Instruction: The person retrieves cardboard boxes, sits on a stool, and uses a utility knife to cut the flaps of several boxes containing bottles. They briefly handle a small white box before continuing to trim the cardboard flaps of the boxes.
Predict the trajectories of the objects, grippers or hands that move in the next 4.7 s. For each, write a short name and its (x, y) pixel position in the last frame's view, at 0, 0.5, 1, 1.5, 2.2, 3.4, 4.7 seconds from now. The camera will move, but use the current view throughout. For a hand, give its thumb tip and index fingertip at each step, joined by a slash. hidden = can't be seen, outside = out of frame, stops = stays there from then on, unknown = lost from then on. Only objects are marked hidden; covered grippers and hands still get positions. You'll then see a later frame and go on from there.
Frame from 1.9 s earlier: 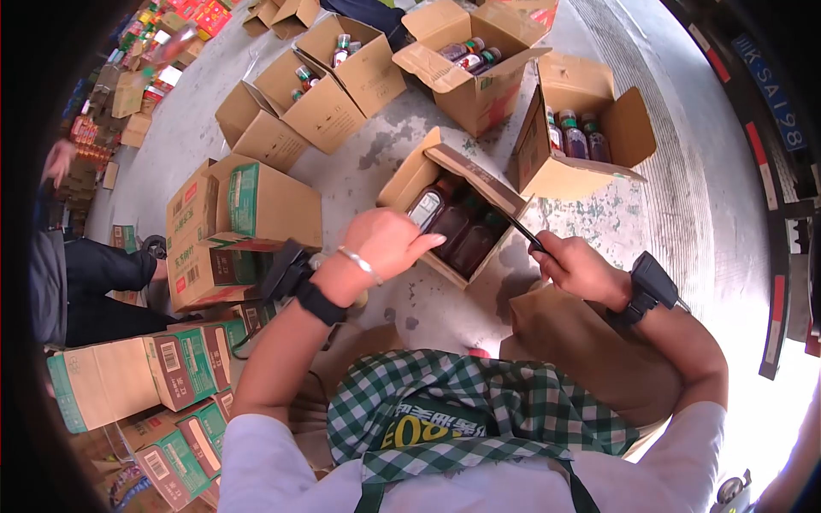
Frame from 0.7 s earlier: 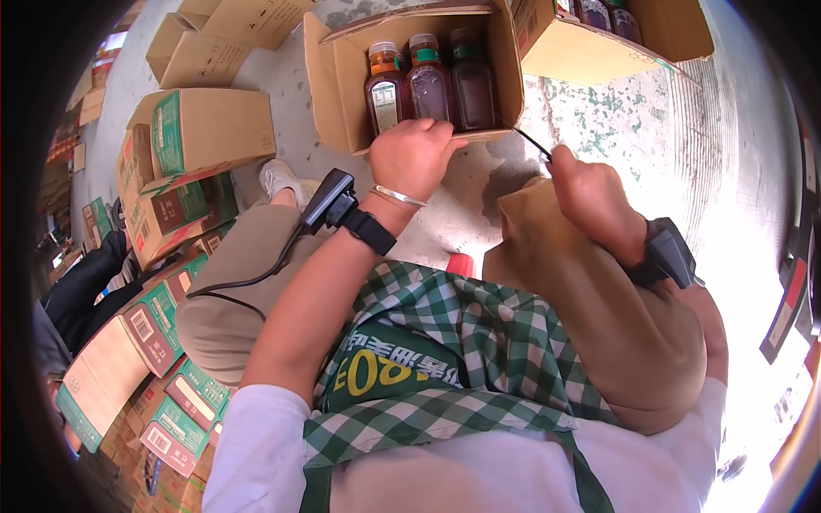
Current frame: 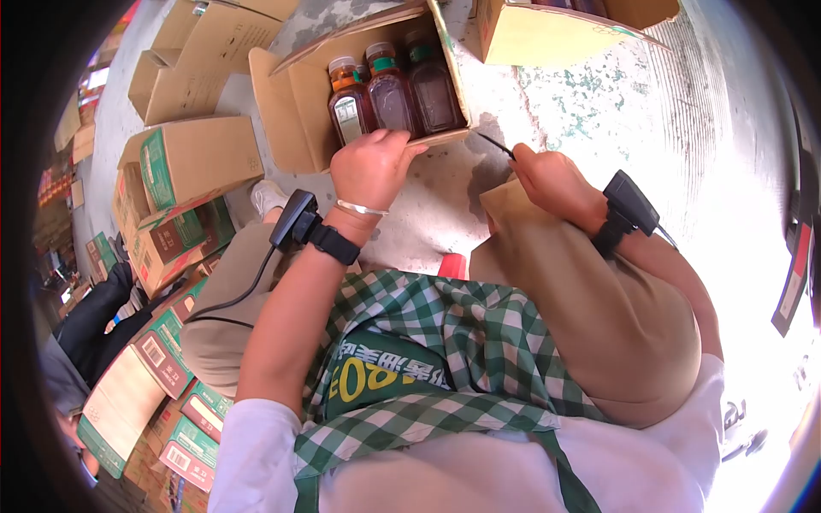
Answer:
black utility knife: (502, 147) (543, 112) (508, 127) (465, 146) (462, 138) (486, 144) (570, 107)
open cardboard box with one orange-banded and two green-banded bottles: (372, 92) (333, 103) (346, 69) (354, 74) (353, 79) (384, 57) (367, 64)
left hand: (422, 149)/(402, 147) (361, 154)/(354, 130) (368, 135)/(373, 105) (390, 152)/(375, 140) (397, 142)/(385, 138) (379, 135)/(362, 126) (422, 122)/(409, 126)
right hand: (515, 165)/(527, 165) (546, 139)/(553, 148) (523, 143)/(534, 147) (492, 174)/(498, 168) (482, 162)/(494, 157) (504, 173)/(520, 171) (564, 135)/(569, 146)

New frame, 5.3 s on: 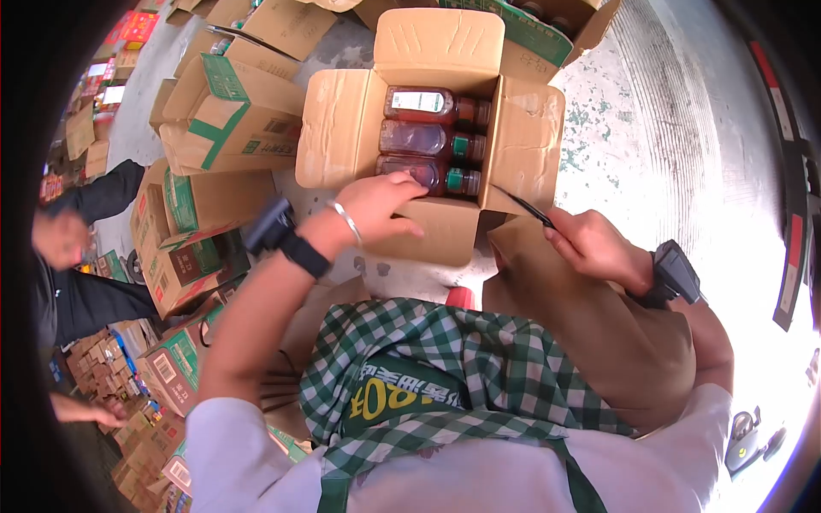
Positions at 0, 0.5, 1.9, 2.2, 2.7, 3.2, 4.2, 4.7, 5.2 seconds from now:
black utility knife: (532, 212) (522, 191) (668, 106) outside hidden outside (510, 173) (486, 209) (508, 175)
open cardboard box with one orange-banded and two green-banded bottles: (434, 139) (404, 147) (409, 150) (412, 157) (519, 22) outside stops
open cardboard box with three green-banded bottles: (233, 115) (233, 115) (233, 115) (233, 115) (233, 115) (229, 115) (421, 120) (419, 129) (381, 119)
open cardboard box of bottles with green flap: (545, 32) (545, 32) (545, 32) outside outside outside stops
left hand: (417, 227)/(419, 194) (443, 213)/(434, 214) (281, 217)/(283, 207) (362, 190)/(382, 183) (500, 62)/(519, 70) (262, 51)/(213, 38) (348, 214)/(345, 183) (380, 229)/(392, 171) (436, 185)/(417, 184)
right hand: (551, 232)/(561, 229) (538, 213)/(551, 212) (651, 122)/(644, 128) (587, 2)/(589, 18) outside outside (534, 193)/(526, 183) (510, 222)/(518, 219) (540, 203)/(541, 201)

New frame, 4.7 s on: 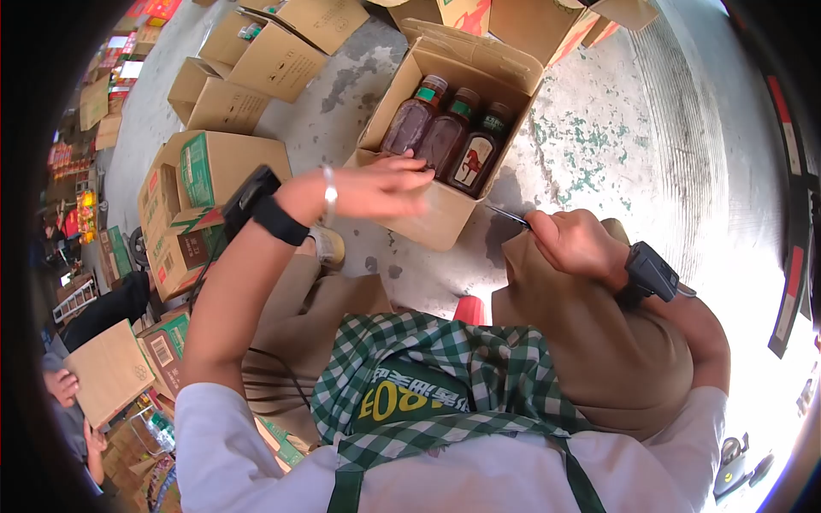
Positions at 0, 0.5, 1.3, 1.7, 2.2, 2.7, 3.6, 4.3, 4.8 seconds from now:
black utility knife: (516, 218) (536, 188) (532, 181) (528, 180) (530, 180) (527, 178) (551, 172) (527, 210) (529, 191)
open cardboard box with three green-banded bottles: (446, 135) (409, 121) (415, 135) (416, 136) (417, 138) (409, 137) (391, 137) (433, 150) (434, 142)
left hand: (413, 227)/(426, 173) (468, 191)/(449, 188) (472, 193)/(458, 190) (473, 193)/(459, 191) (474, 191)/(460, 190) (473, 187)/(460, 185) (471, 172)/(458, 168) (410, 227)/(417, 184) (469, 201)/(444, 201)
right hand: (537, 233)/(545, 230) (564, 217)/(565, 215) (560, 208)/(558, 199) (557, 205)/(555, 197) (557, 202)/(556, 195) (553, 199)/(552, 193) (578, 191)/(576, 183) (549, 233)/(555, 223) (549, 214)/(557, 210)

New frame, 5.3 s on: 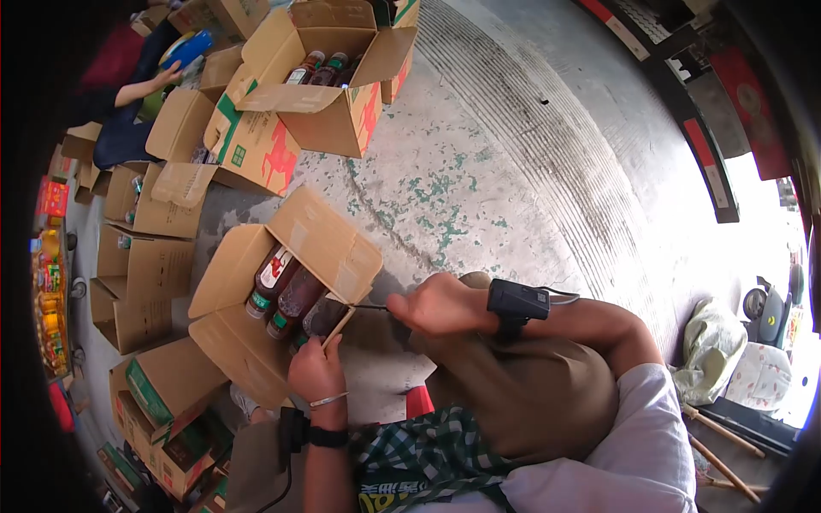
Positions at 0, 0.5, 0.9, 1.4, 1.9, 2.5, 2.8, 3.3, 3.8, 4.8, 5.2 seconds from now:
black utility knife: (373, 307) (372, 306) (372, 305) (375, 306) (381, 308) (387, 303) (386, 304) (424, 214) (372, 317) (371, 303) (363, 301)
open cardboard box with three green-banded bottles: (285, 295) (286, 292) (286, 291) (287, 297) (289, 299) (289, 299) (291, 297) (262, 292) (277, 278) (271, 287) (272, 290)
left hand: (336, 336)/(321, 346) (337, 337)/(322, 345) (336, 338)/(321, 346) (337, 342)/(324, 344) (336, 343)/(326, 338) (337, 339)/(327, 337) (331, 349)/(320, 343) (348, 290)/(308, 261) (302, 349)/(287, 334) (308, 342)/(297, 338) (308, 344)/(298, 339)
right hand: (407, 315)/(412, 306) (408, 312)/(408, 304) (411, 314)/(408, 302) (416, 312)/(413, 304) (409, 314)/(415, 306) (419, 307)/(415, 303) (417, 307)/(414, 303) (433, 249)/(431, 246) (399, 327)/(405, 321) (406, 304)/(403, 305) (402, 300)/(401, 301)

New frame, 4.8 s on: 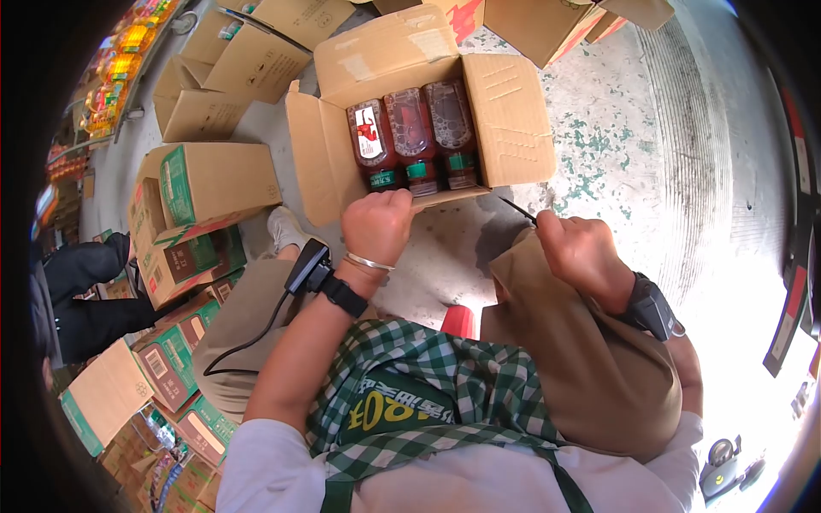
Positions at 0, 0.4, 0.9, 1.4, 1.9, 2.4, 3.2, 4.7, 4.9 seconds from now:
black utility knife: (521, 210) (517, 203) (522, 206) (518, 205) (632, 175) (530, 224) (541, 209) (606, 78) (676, 94)
open cardboard box with three green-banded bottles: (410, 128) (410, 131) (409, 135) (411, 134) (421, 122) (431, 124) (433, 129) (462, 123) (538, 101)
left hand: (418, 208)/(407, 197) (417, 210)/(408, 199) (414, 210)/(410, 199) (414, 213)/(411, 202) (598, 185)/(603, 130) (423, 216)/(412, 191) (466, 208)/(450, 205) (377, 134)/(380, 126) (461, 89)/(460, 85)
right hand: (555, 234)/(556, 235) (556, 228)/(559, 229) (551, 228)/(553, 226) (544, 228)/(542, 223) (619, 213)/(615, 212) (550, 254)/(556, 244) (561, 231)/(570, 233) (590, 114)/(584, 111) (659, 126)/(653, 123)

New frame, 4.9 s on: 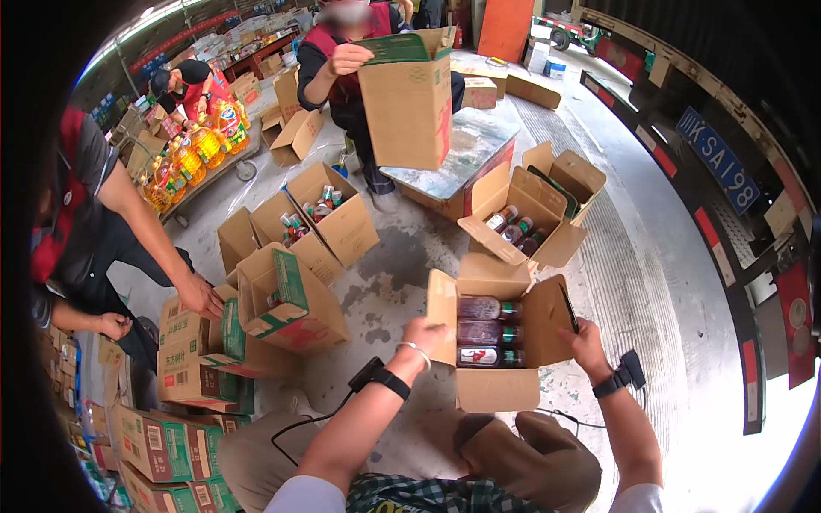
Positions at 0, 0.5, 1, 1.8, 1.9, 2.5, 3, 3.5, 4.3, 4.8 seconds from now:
black utility knife: (570, 308) (470, 467) outside outside (380, 511) outside (292, 419) (403, 177) (379, 345) hidden
open cardboard box with three green-banded bottles: (494, 331) (513, 322) stops
small white paper packet: hidden hidden hidden hidden hidden outside (244, 406) (399, 173) (427, 178) (427, 178)
left hand: (448, 331)/(447, 328) outside outside outside outside outside (232, 404)/(218, 404) (270, 334)/(264, 330) (274, 391)/(272, 377) outside
right hand: (559, 332)/(557, 331) (465, 504)/(453, 500) outside outside outside outside (252, 441)/(261, 415) (407, 176)/(404, 180) (373, 338)/(359, 329) outside

